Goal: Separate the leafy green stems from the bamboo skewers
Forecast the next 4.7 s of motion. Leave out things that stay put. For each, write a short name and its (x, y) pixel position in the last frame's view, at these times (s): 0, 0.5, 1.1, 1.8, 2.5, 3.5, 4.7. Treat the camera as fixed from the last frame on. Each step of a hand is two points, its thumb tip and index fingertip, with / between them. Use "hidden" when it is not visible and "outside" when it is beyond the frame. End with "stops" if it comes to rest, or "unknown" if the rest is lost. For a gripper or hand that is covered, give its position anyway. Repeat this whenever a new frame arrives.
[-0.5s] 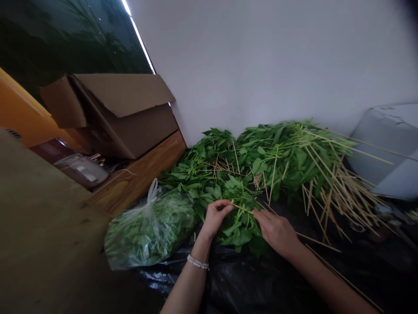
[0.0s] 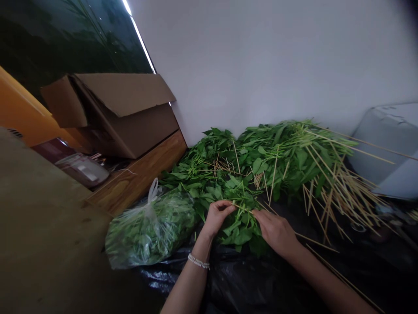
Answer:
bamboo skewer with leafy greens: (247, 210) (246, 212) (257, 213) (246, 222) (246, 222) (247, 208) (245, 217)
left hand: (236, 208)/(234, 206) (240, 211)/(238, 209) (216, 197)/(219, 194) (232, 207)/(235, 201) (236, 207)/(237, 204) (227, 200)/(226, 198) (230, 202)/(230, 200)
right hand: (261, 218)/(251, 213) (259, 219)/(249, 216) (271, 219)/(267, 222) (260, 226)/(257, 230) (258, 225)/(256, 229) (261, 216)/(253, 210) (256, 222)/(252, 222)

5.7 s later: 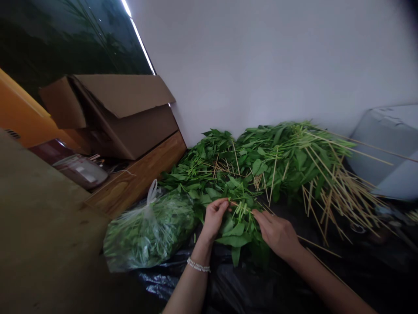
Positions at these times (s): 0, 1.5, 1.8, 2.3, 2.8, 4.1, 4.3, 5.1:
leafy green stem: hidden hidden hidden (240, 201) (240, 196) (232, 207) stops
left hand: (229, 202)/(232, 201) (238, 210)/(237, 209) (217, 196)/(227, 200) (241, 201)/(245, 199) (240, 195)/(241, 194) (234, 199)/(234, 197) stops
right hand: (261, 219)/(252, 212) (259, 221)/(251, 215) (257, 222)/(251, 219) (255, 222)/(252, 221) (256, 222)/(254, 223) (265, 216)/(255, 208) stops

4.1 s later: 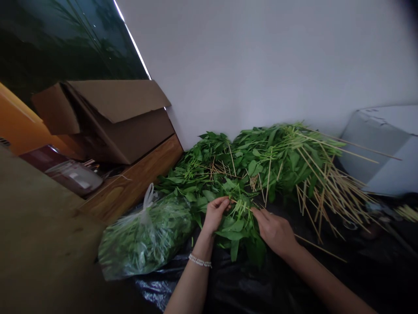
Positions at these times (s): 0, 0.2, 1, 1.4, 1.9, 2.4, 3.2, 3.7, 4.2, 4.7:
bamboo skewer with leafy greens: (245, 208) (245, 207) (244, 208) (244, 209) (243, 209) (243, 210) (242, 207) (241, 172) (235, 172) (228, 169)
left hand: (230, 200)/(231, 199) (230, 200)/(231, 199) (232, 202)/(231, 201) (233, 204)/(233, 204) (233, 204)/(233, 206) (234, 205)/(233, 207) (233, 207)/(229, 201) (203, 191)/(210, 188) (245, 206)/(248, 201) (253, 194)/(256, 193)
right hand: (261, 217)/(251, 209) (261, 217)/(251, 209) (261, 218)/(250, 210) (261, 219)/(250, 211) (261, 220)/(250, 211) (261, 220)/(249, 211) (259, 216)/(251, 209) (269, 206)/(263, 201) (266, 208)/(260, 203) (262, 210)/(257, 204)

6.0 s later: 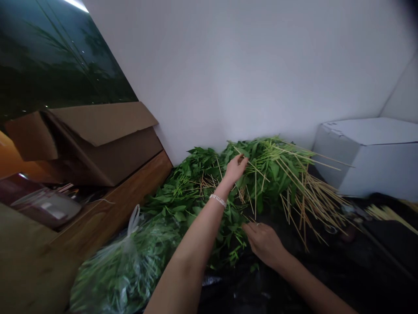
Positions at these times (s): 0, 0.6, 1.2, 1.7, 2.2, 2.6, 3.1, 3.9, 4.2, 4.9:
bamboo skewer with leafy greens: (247, 161) (233, 192) (233, 192) (245, 173) (290, 136) (350, 121) (281, 158) (274, 163) stops
left hand: (248, 158)/(247, 155) (211, 201)/(215, 201) (218, 207)/(222, 208) (218, 209)/(222, 209) (219, 209)/(223, 210) (220, 210)/(224, 210) (219, 209)/(223, 210) (230, 218)/(225, 226) (236, 238)/(231, 232) (215, 222)/(227, 210)
right hand: (251, 233)/(242, 231) (260, 219)/(260, 223) (261, 213)/(262, 212) (269, 203)/(268, 204) (297, 192)/(294, 193) (312, 192)/(309, 190) (308, 189)/(317, 180) (266, 212)/(268, 212) (265, 231)/(270, 233) (255, 221)/(254, 221)

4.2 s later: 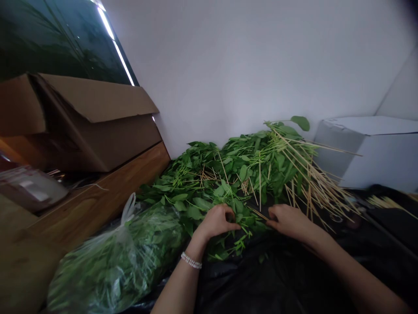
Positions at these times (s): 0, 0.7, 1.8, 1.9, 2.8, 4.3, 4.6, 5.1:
bamboo skewer: (265, 218) (265, 210) (279, 218) (278, 217) (281, 224) (282, 229) (281, 230) (280, 220)
leafy green stem: hidden (225, 203) (228, 206) (226, 204) (224, 210) (227, 212) (233, 215) (241, 210)
left hand: (240, 228)/(234, 222) (218, 211)/(230, 199) (230, 202)/(232, 201) (227, 198)/(228, 197) (226, 198)/(227, 194) (229, 199)/(229, 199) (236, 203)/(236, 205) (236, 201)/(239, 205)
right hand: (270, 220)/(275, 222) (261, 209)/(259, 210) (260, 208)/(254, 203) (259, 209)/(254, 203) (259, 214)/(250, 205) (259, 217)/(249, 210) (258, 218)/(247, 212) (263, 211)/(253, 206)

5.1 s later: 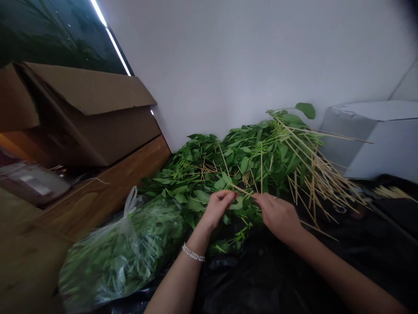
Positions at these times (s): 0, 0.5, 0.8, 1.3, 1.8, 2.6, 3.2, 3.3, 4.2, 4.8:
bamboo skewer: (281, 211) (286, 197) (283, 200) (281, 206) (282, 211) (285, 212) (286, 215) (285, 214) (284, 202) (283, 202)
leafy green stem: (242, 201) (258, 198) (254, 201) (246, 201) (243, 207) (243, 207) (243, 208) (243, 209) (253, 199) (252, 202)
leafy green stem: hidden (239, 211) (238, 212) (221, 196) (222, 198) (223, 199) (225, 200) (226, 200) (231, 194) (235, 198)
left hand: (236, 193)/(239, 197) (242, 209)/(246, 207) (242, 211)/(245, 211) (220, 186)/(218, 183) (222, 188)/(222, 184) (226, 189)/(224, 185) (228, 190)/(226, 188) (228, 191)/(227, 189) (225, 187)/(227, 189) (233, 199)/(233, 192)
right hand: (264, 203)/(254, 198) (273, 194)/(266, 189) (271, 195)/(264, 191) (265, 200)/(257, 194) (263, 205)/(251, 197) (263, 205)/(252, 197) (262, 206)/(252, 198) (262, 207)/(251, 199) (273, 198)/(262, 190) (269, 197)/(262, 191)

